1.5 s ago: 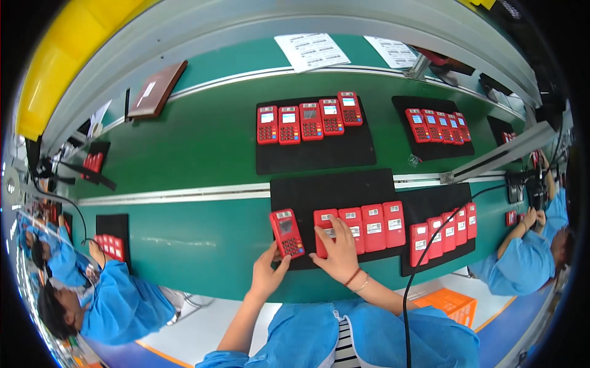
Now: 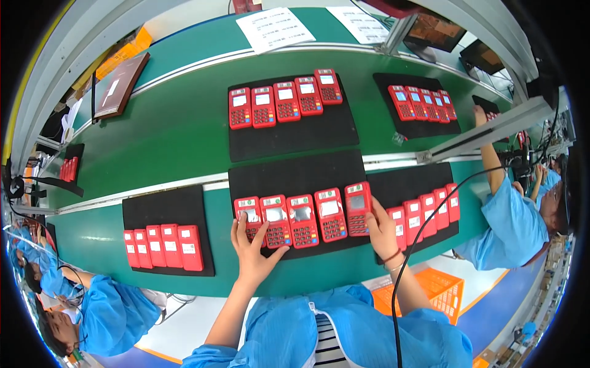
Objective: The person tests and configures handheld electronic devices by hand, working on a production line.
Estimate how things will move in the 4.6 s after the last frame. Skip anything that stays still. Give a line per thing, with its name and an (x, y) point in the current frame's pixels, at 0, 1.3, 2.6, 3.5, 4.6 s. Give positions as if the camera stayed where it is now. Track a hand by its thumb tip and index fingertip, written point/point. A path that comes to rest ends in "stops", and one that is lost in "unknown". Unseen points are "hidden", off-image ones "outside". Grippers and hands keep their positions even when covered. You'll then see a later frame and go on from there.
red payment terminal: (248, 219) (237, 225) (237, 225) hidden hidden
red payment terminal: (276, 221) (262, 224) (262, 224) hidden hidden
red payment terminal: (359, 209) (341, 211) (341, 211) hidden hidden
black tray with five red terminals: (291, 118) (291, 118) (305, 116) (284, 214) (284, 213)
left hand: (280, 248)/(265, 223) (265, 146)/(261, 123) (255, 110)/(239, 110) (219, 216)/(217, 206) (245, 226)/(222, 197)
right hand: (365, 216)/(368, 198) (334, 122)/(322, 104) (352, 85)/(359, 91) (359, 189)/(360, 180) (308, 210)/(315, 201)

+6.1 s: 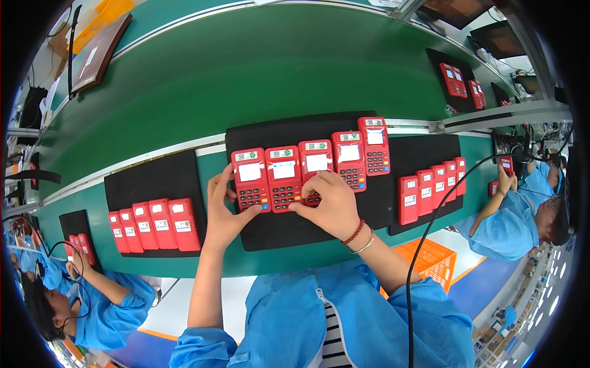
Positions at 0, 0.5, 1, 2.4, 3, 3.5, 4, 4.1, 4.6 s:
black tray with five red terminals: (309, 181) (309, 181) (309, 181) (309, 181) (322, 174) (326, 69) stops
black foam tray: (153, 205) (153, 205) (153, 205) (153, 205) (153, 205) (153, 205) (152, 208) (154, 203) (292, 179)
red payment terminal: (119, 232) (119, 232) (119, 232) (119, 232) (119, 232) (119, 232) (121, 232) (125, 235) (232, 206)
red payment terminal: (131, 230) (131, 230) (131, 230) (131, 230) (131, 230) (131, 230) (130, 236) (137, 232) (266, 203)
red payment terminal: (145, 225) (145, 225) (145, 225) (145, 225) (145, 225) (145, 225) (146, 228) (154, 222) (297, 193)
red payment terminal: (162, 224) (162, 224) (162, 224) (162, 224) (162, 224) (162, 224) (164, 222) (172, 214) (329, 187)
red payment terminal: (183, 224) (183, 224) (183, 224) (183, 224) (183, 224) (183, 224) (176, 227) (182, 217) (360, 186)
left hand: (257, 210)/(233, 166) (319, 184)/(310, 143) (314, 197)/(310, 148) (249, 192)/(229, 166) (239, 240)/(224, 225) (216, 153)/(200, 137) (123, 240)/(118, 239) (126, 239)/(125, 232) (235, 215)/(219, 189)
right hand: (295, 208)/(309, 198) (368, 165)/(381, 138) (346, 190)/(373, 143) (369, 174)/(377, 149) (367, 192)/(386, 154) (366, 89)/(367, 78) (183, 236)/(194, 219) (182, 233)/(195, 216) (367, 187)/(380, 165)

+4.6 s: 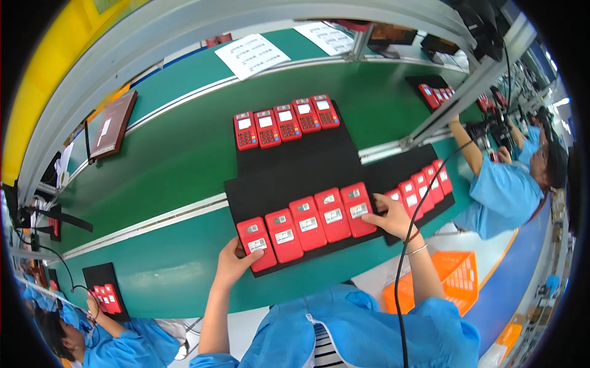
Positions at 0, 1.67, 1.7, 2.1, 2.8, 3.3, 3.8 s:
red payment terminal: (256, 244) (253, 234) (253, 234) (256, 233) stops
left hand: (259, 253)/(242, 235) (288, 253)/(283, 238) (290, 253)/(287, 238) (275, 259)/(254, 238) (275, 260)/(274, 248) (299, 267)/(291, 238) (298, 266)/(292, 236)
right hand: (365, 210)/(373, 190) (343, 235)/(345, 213) (346, 234)/(346, 213) (368, 217)/(369, 196) (366, 227)/(359, 211) (351, 245)/(346, 220) (351, 242)/(346, 218)

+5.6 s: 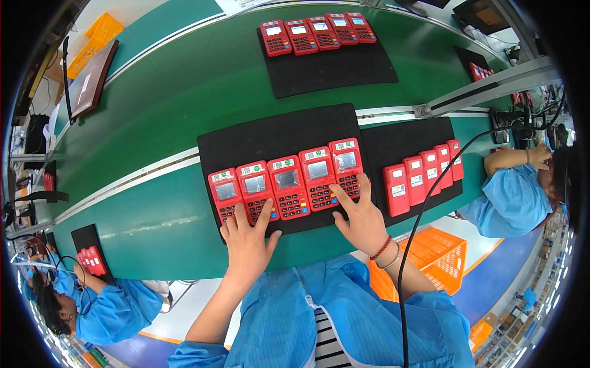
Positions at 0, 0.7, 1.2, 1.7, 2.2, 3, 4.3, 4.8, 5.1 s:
right hand: (340, 215)/(335, 186) (341, 215)/(335, 186) (341, 215)/(335, 187) (311, 221)/(306, 195) (312, 211)/(306, 190) unknown

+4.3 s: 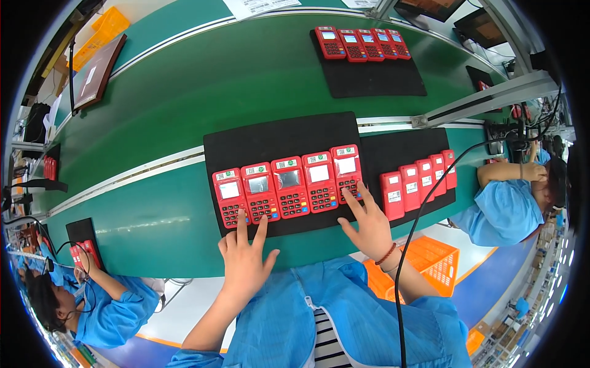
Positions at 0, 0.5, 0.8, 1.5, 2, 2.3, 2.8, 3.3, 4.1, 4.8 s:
left hand: (271, 253)/(263, 218) (280, 241)/(267, 209) (282, 240)/(269, 208) (283, 241)/(270, 207) (284, 234)/(270, 204) (238, 207)/(213, 179) (246, 210)/(214, 177) (243, 211)/(212, 180) (246, 210)/(215, 182) (249, 221)/(218, 181)
right hand: (342, 223)/(345, 191) (332, 224)/(334, 191) (335, 224)/(333, 194) (314, 226)/(304, 203) (315, 220)/(306, 202) (281, 205)/(285, 198) (313, 198)/(320, 194) (335, 194)/(345, 189) (359, 186)/(364, 175) (278, 216)/(284, 205)

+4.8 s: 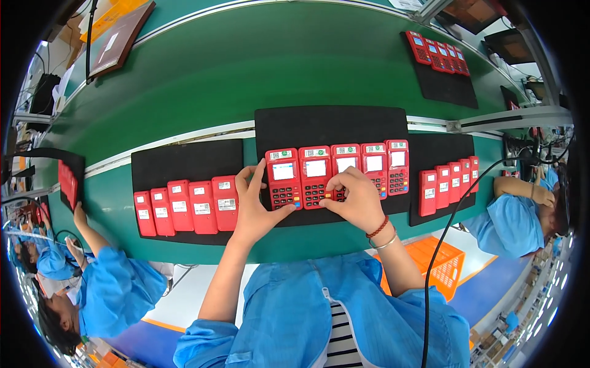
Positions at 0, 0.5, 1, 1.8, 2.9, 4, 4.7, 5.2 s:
black foam tray: (332, 165) (332, 165) (332, 165) (332, 165) (332, 165) (334, 161) (341, 42) (341, 42)
red payment terminal: (284, 179) (284, 179) (284, 179) (284, 179) (284, 179) (277, 177) (296, 29) (296, 29)
red payment terminal: (315, 177) (315, 177) (315, 177) (315, 177) (315, 177) (310, 174) (321, 31) (321, 31)
red payment terminal: (347, 172) (347, 172) (347, 172) (347, 172) (347, 172) (339, 172) (343, 34) (343, 34)
red payment terminal: (374, 170) (374, 170) (374, 170) (374, 170) (374, 170) (367, 171) (365, 37) (365, 37)
red payment terminal: (397, 167) (397, 167) (397, 167) (397, 167) (397, 167) (395, 166) (385, 38) (385, 38)
left hand: (291, 205)/(263, 160) (289, 198)/(263, 159) (286, 206)/(263, 164) (340, 199)/(337, 162) (294, 193)/(278, 170) (268, 219)/(249, 196) (320, 212)/(303, 181) (299, 215)/(296, 196)
right hand: (325, 202)/(333, 191) (322, 194)/(335, 189) (329, 204)/(337, 197) (371, 197)/(384, 188) (391, 194)/(398, 173) (393, 212)/(404, 178) (372, 203)/(397, 168) (387, 197)/(390, 181)

